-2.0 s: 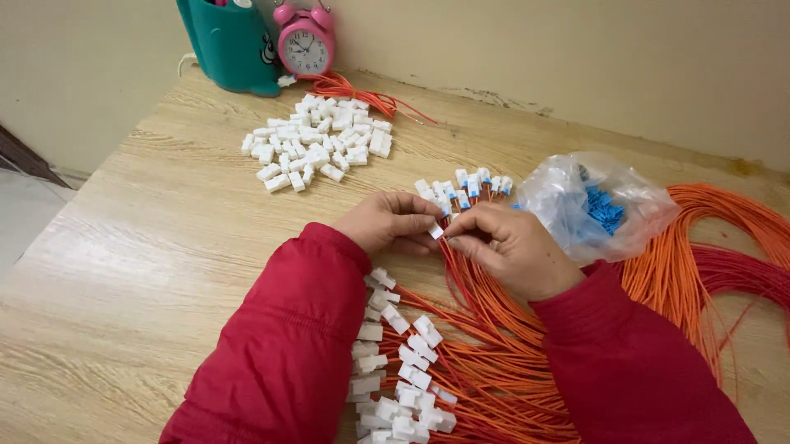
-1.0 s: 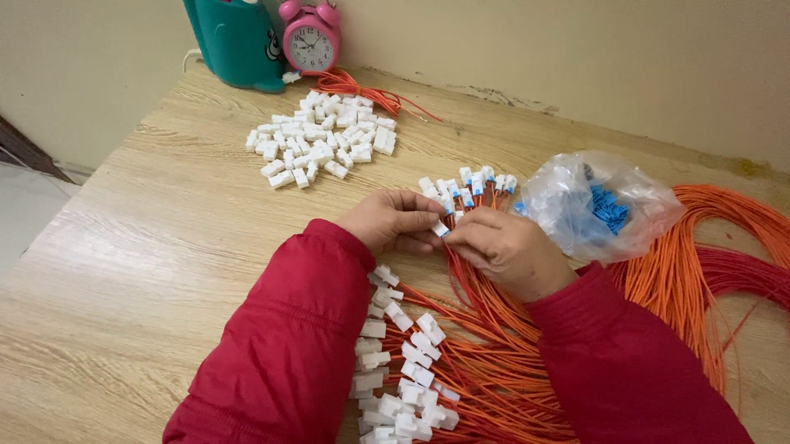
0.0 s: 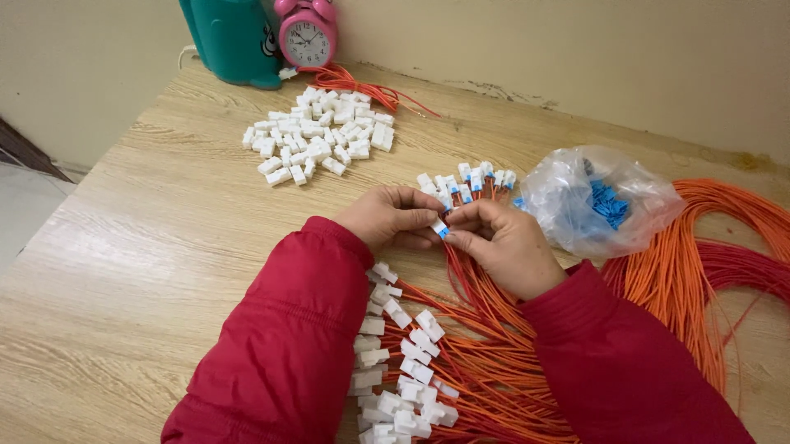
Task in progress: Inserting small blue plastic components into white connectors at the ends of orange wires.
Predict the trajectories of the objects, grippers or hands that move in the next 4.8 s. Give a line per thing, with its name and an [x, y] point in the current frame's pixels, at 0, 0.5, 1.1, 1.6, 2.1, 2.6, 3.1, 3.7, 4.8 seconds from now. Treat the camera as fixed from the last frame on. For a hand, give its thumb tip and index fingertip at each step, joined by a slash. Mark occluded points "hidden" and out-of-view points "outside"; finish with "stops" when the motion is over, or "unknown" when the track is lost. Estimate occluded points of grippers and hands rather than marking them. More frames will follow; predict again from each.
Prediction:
left hand: [439, 219]/[442, 210] [439, 217]/[440, 208] [439, 218]/[441, 209] [441, 218]/[442, 209] [443, 216]/[436, 205] [434, 189]/[438, 209] [435, 224]/[445, 215] stops
right hand: [450, 235]/[447, 217] [449, 236]/[450, 218] [451, 234]/[451, 225] [452, 228]/[450, 220] [418, 291]/[426, 279] [444, 267]/[457, 266] [549, 184]/[547, 181] [609, 212]/[608, 213] [631, 177]/[627, 163]

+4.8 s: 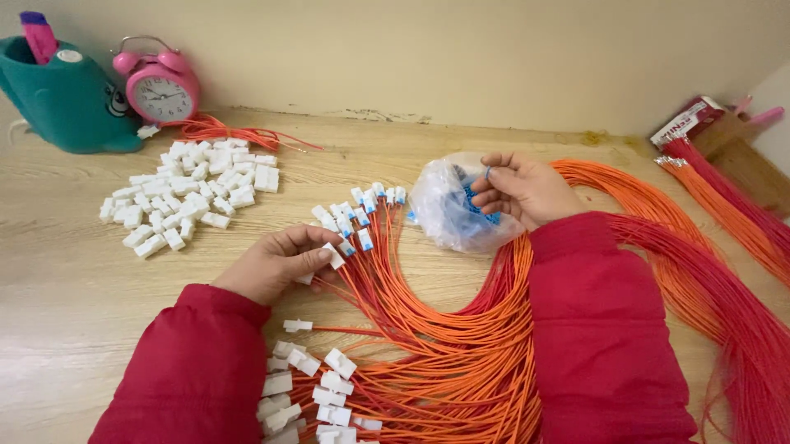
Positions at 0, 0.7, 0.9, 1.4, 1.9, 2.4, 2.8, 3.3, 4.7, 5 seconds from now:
white connector with orange and red wires: [305, 277] [305, 277] [305, 277] [305, 277] [305, 277] [305, 277] [305, 277] [305, 277] [327, 247] [329, 244]
small blue plastic clip: [486, 173] [443, 202] [378, 253] [357, 258] [334, 263] [343, 264] [340, 262] [343, 258] hidden hidden
right hand: [490, 175]/[485, 163] [446, 201]/[432, 190] [386, 255]/[377, 246] [342, 274]/[341, 272] [335, 271]/[332, 274] [349, 265]/[343, 251] [345, 258]/[342, 241] [341, 271]/[339, 247] [495, 184]/[498, 186] [477, 168]/[484, 174]

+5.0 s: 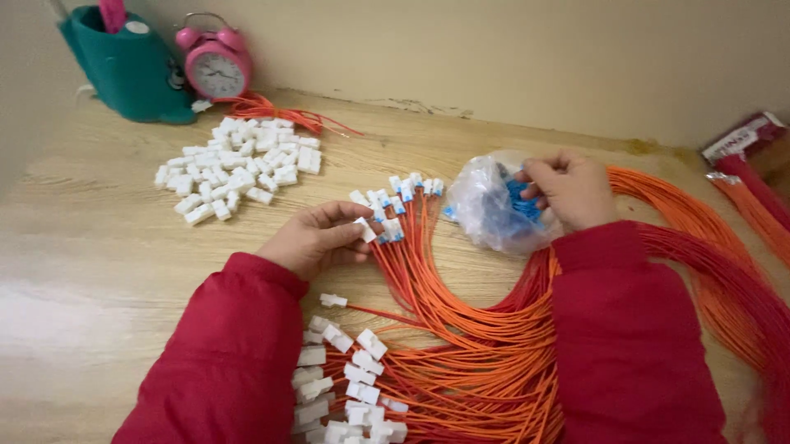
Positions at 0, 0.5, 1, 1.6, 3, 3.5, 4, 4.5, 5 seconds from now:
white connector with orange and red wires: [333, 301] [333, 301] [333, 301] [333, 301] [333, 301] [333, 301] [360, 248] [366, 238] [369, 238]
small blue plastic clip: hidden [388, 237] [371, 247] [374, 247] [373, 241] [376, 236] hidden hidden hidden
right hand: [521, 167]/[527, 173] [393, 242]/[394, 233] [372, 257]/[372, 253] [379, 246]/[374, 242] [380, 240]/[376, 221] [364, 309]/[378, 295] [383, 270]/[391, 271] [529, 178]/[531, 175] [528, 202]/[531, 204]

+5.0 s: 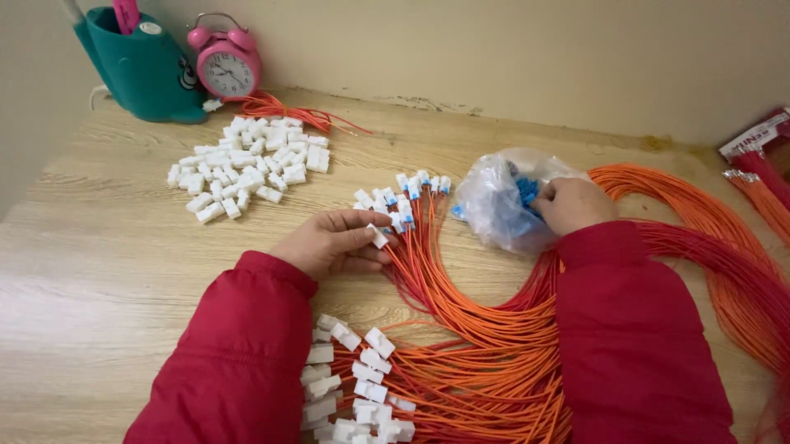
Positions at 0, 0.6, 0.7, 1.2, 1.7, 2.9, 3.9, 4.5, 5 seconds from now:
small blue plastic clip: hidden [537, 176] [540, 173] [478, 208] [396, 253] [384, 253] stops
right hand: [540, 200]/[543, 201] [541, 185]/[535, 169] [541, 181]/[537, 167] [439, 206]/[433, 194] [386, 265]/[394, 250] [390, 256]/[385, 247] [396, 257]/[395, 244] [390, 251]/[389, 233] [387, 248]/[387, 229]

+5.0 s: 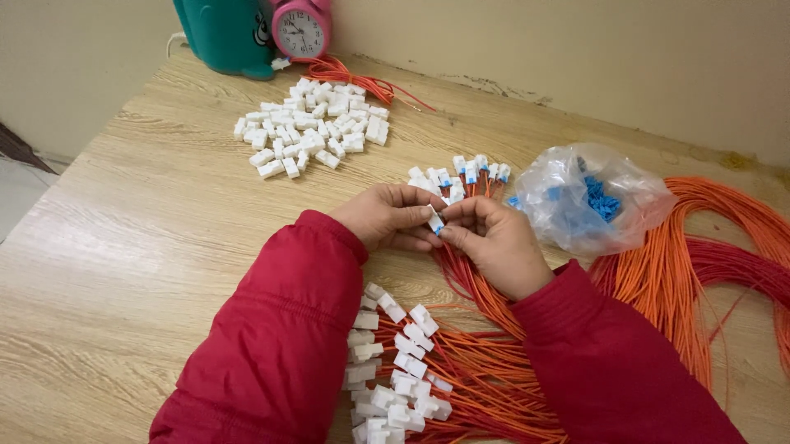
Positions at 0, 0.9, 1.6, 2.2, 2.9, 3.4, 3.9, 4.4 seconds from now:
white connector with orange and red wires: hidden hidden hidden [383, 253] [381, 257] [375, 270] stops
left hand: [432, 215]/[442, 208] [433, 209]/[443, 185] [435, 206]/[445, 191] [427, 181]/[444, 196] [430, 231]/[447, 214] [439, 217]/[438, 214] [428, 224]/[435, 211] [430, 214]/[441, 207]
right hand: [440, 230]/[443, 210] [423, 295]/[418, 292] [444, 336]/[420, 325] [445, 244]/[446, 245] [444, 239]/[444, 247] [452, 228]/[449, 243] [554, 175]/[555, 164] [604, 211]/[605, 211]

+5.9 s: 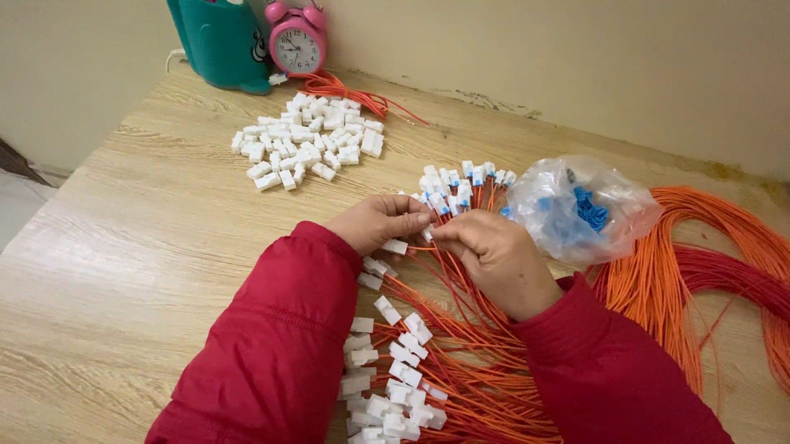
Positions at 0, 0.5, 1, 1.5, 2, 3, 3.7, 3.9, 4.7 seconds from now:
white connector with orange and red wires: [428, 233] [430, 234] [431, 235] [431, 235] [431, 237] [440, 216] hidden hidden hidden
white connector with orange and red wires: [395, 247] [395, 247] [395, 247] [395, 247] [395, 247] [407, 234] [420, 223] [427, 216] [427, 214]
small blue plastic clip: hidden hidden [436, 245] [436, 241] [436, 243] [447, 225] hidden hidden hidden
right hand: [439, 238]/[430, 238] [442, 244]/[435, 245] [444, 246]/[439, 240] [441, 243]/[438, 223] [440, 242]/[439, 216] [443, 247]/[448, 213] [596, 221]/[594, 219] [597, 221]/[596, 223] [563, 188]/[551, 181]

